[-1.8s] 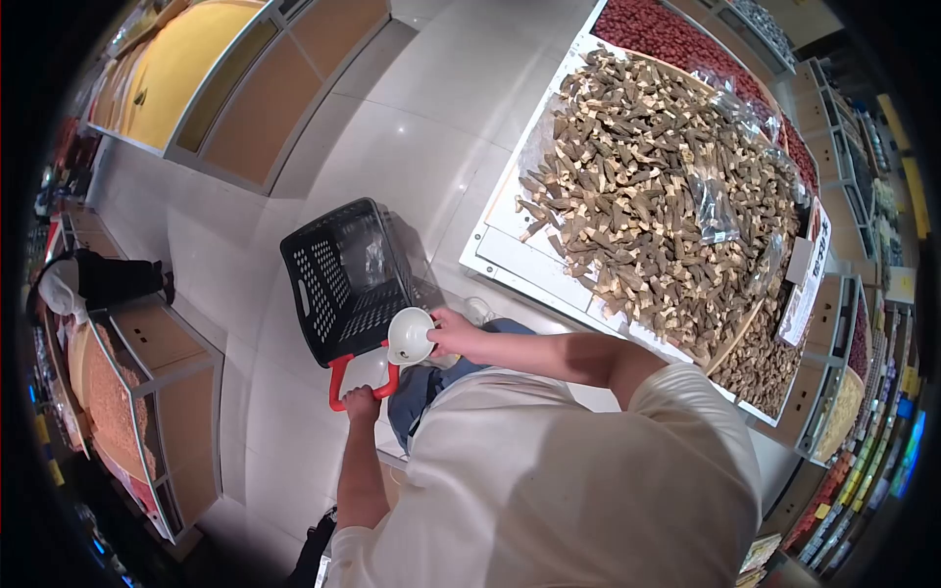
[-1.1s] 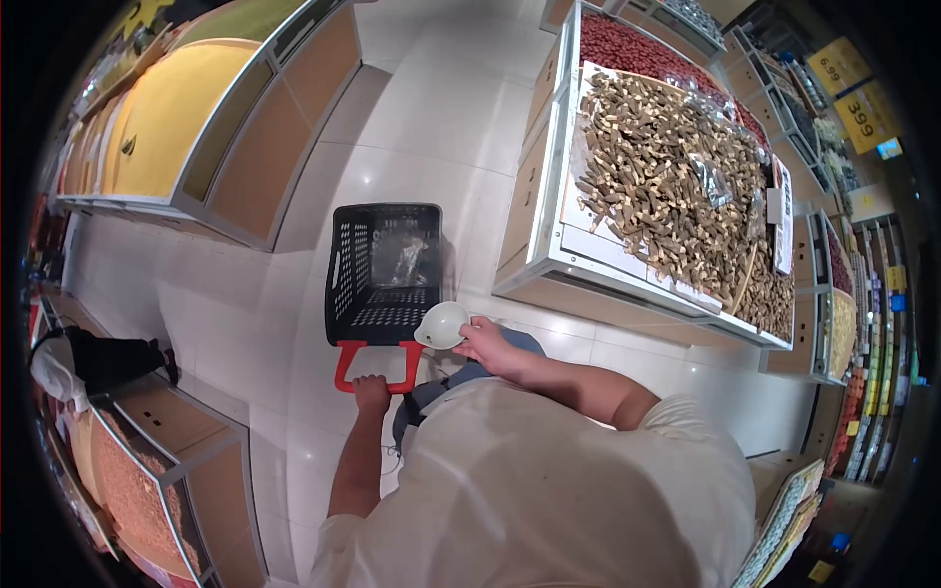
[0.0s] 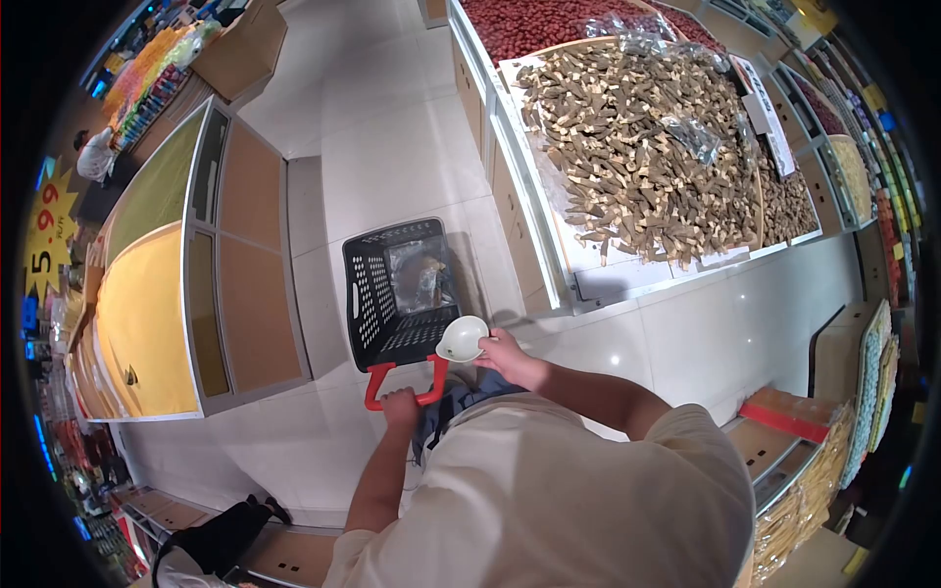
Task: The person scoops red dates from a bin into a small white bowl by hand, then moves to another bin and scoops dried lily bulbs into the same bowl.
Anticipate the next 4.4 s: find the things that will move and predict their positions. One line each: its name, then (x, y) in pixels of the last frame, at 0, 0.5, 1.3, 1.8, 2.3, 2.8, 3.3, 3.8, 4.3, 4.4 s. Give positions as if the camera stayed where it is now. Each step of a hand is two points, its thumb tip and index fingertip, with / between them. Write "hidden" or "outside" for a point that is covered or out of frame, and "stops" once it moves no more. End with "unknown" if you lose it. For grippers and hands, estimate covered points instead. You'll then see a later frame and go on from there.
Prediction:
small white bowl: (463, 340) (442, 299) (440, 226) (454, 165) (430, 133) (419, 95) (412, 58) (440, 35) (449, 26) (447, 25)
black shopping basket with red handle: (401, 297) (387, 258) (384, 198) (383, 158) (375, 127) (368, 102) (370, 80) (369, 65) stops
left hand: (413, 400)/(410, 398) (409, 351)/(409, 349) (388, 284)/(385, 284) (384, 226)/(383, 224) (384, 177)/(387, 179) (372, 141)/(374, 144) (368, 107)/(371, 110) (377, 84)/(378, 86) (388, 72)/(387, 75) (389, 72)/(388, 74)
right hand: (478, 343)/(478, 335) (453, 306)/(459, 302) (453, 230)/(455, 232) (466, 166)/(466, 172) (440, 132)/(441, 139) (430, 94)/(428, 99) (421, 56)/(423, 60) (447, 35)/(448, 40) (453, 27)/(453, 29) (451, 27)/(452, 29)

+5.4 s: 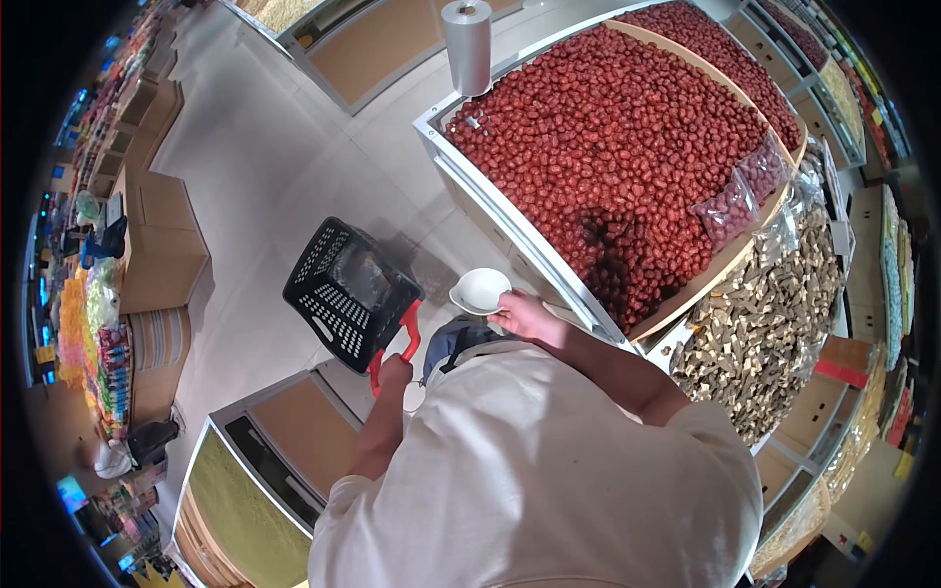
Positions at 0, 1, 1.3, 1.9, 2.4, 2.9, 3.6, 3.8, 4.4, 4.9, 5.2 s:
small white bowl: (481, 291) (511, 298) (529, 291) (539, 276) (578, 300) (604, 300) (618, 299) (629, 279) (699, 159) (658, 160) (656, 159)
black shopping basket with red handle: (353, 295) (370, 307) (384, 308) (378, 285) stops
left hand: (406, 363)/(400, 363) (414, 340)/(406, 344) (432, 362)/(423, 364) (490, 290)/(492, 276) (556, 281)/(566, 277) (583, 289)/(587, 291) (608, 270)/(604, 276) (611, 256)/(614, 268) (617, 227)/(620, 238) stops
right hand: (497, 300)/(490, 293) (528, 312)/(522, 300) (546, 305)/(541, 293) (560, 289)/(557, 272) (591, 321)/(594, 308) (623, 316)/(621, 306) (626, 316)/(624, 311) (641, 297)/(639, 289) (696, 178)/(710, 160) (656, 178)/(666, 162) (652, 173)/(664, 164)

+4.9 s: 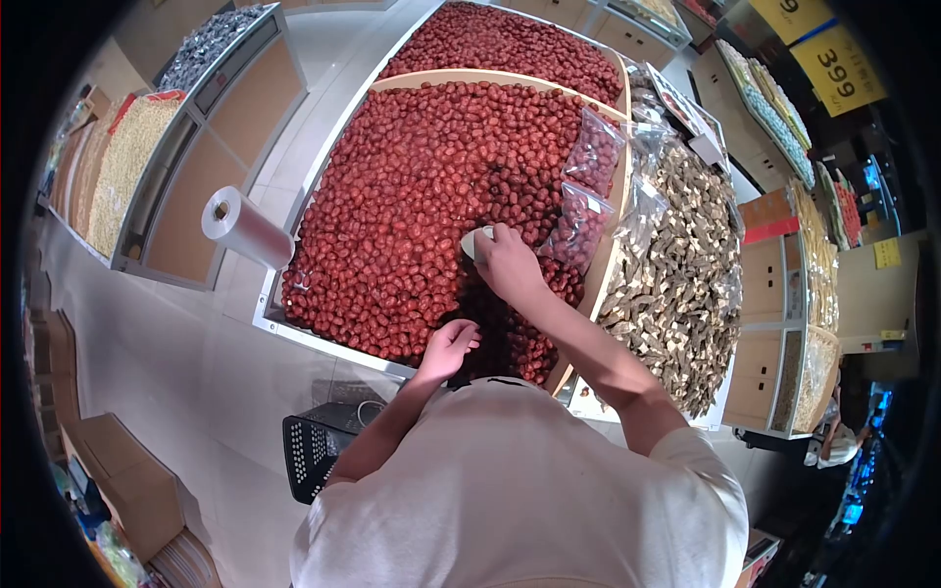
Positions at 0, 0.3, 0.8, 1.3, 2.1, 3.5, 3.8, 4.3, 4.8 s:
small white bowl: (475, 244) (474, 241) (485, 250) (503, 274) (519, 326) (541, 315) (558, 316) (540, 341) (538, 345)
left hand: (469, 326)/(476, 327) (471, 332)/(479, 335) (472, 336)/(480, 336) (467, 333)/(475, 333) (481, 337)/(487, 338) stops
right hand: (483, 263)/(483, 242) (477, 258)/(484, 241) (489, 262)/(496, 245) (516, 265)/(516, 259) (547, 329)/(533, 323) (552, 320)/(559, 308) (559, 324)/(573, 310) (537, 340)/(555, 325) (536, 342)/(555, 329)

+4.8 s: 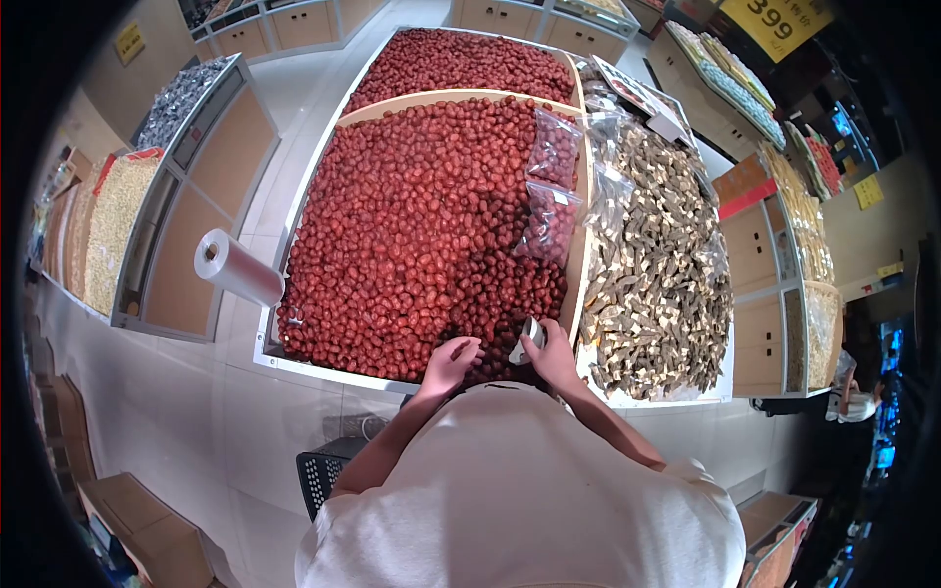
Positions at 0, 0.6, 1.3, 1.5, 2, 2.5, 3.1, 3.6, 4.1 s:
small white bowl: (528, 341) (515, 344) (520, 322) (523, 311) (517, 306) (532, 298) (514, 321) (512, 316) (514, 324)
left hand: (474, 344)/(480, 342) (467, 357)/(474, 352) (448, 353)/(454, 348) (456, 341)/(464, 337) (453, 351)/(459, 346) stops
right hand: (525, 338)/(542, 323) (529, 344)/(525, 340) (541, 327)/(536, 319) (544, 317)/(539, 309) (531, 311)/(536, 294) (538, 309)/(549, 291) (521, 321)/(528, 312) (517, 312)/(524, 300) (529, 318)/(530, 313)

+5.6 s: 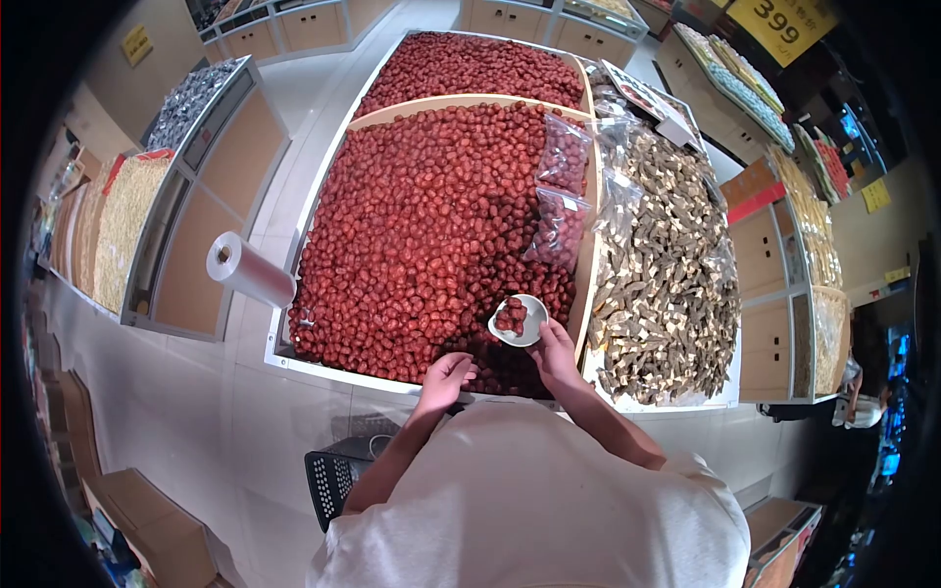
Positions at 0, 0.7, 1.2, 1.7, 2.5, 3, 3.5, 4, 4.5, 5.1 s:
small white bowl: (518, 320) (527, 317) (541, 319) (556, 322) (544, 323) (546, 335) (533, 354) (526, 339) (546, 315) (533, 309)
left hand: (467, 362)/(472, 356) (473, 366)/(479, 361) (495, 383)/(499, 379) (495, 399)/(496, 392) (511, 386)/(511, 380) (511, 387)/(512, 381) (510, 387)/(510, 380) (511, 385)/(512, 379) (509, 388)/(510, 382) (505, 370)/(499, 358)
right hand: (545, 323)/(538, 318) (550, 318)/(547, 310) (553, 322)/(555, 309) (561, 330)/(567, 313) (540, 309)/(550, 307) (550, 325)/(553, 319) (526, 348)/(537, 337) (539, 329)/(536, 329) (544, 331)/(559, 305) (555, 301)/(545, 302)

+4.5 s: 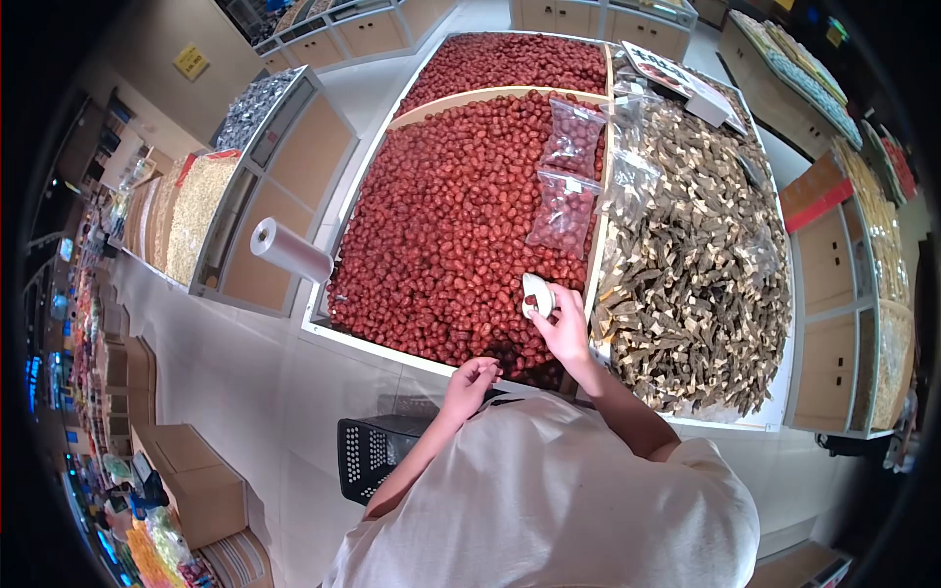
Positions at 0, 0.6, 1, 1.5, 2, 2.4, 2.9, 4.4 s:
small white bowl: (537, 297) (530, 292) (519, 287) (531, 294) (529, 320) (529, 325) (527, 336) (389, 504)
left hand: (492, 367)/(497, 362) (490, 349)/(491, 338) (500, 280)/(507, 276) (503, 270)/(520, 279) (505, 292)/(522, 292) (509, 304)/(521, 296) (504, 311)/(512, 303) (385, 512)/(372, 500)
right hand: (533, 313)/(551, 288) (551, 285)/(546, 286) (542, 295)/(535, 288) (556, 284)/(544, 285) (546, 306)/(546, 321) (554, 301)/(536, 319) (551, 310)/(525, 314) (396, 497)/(384, 489)

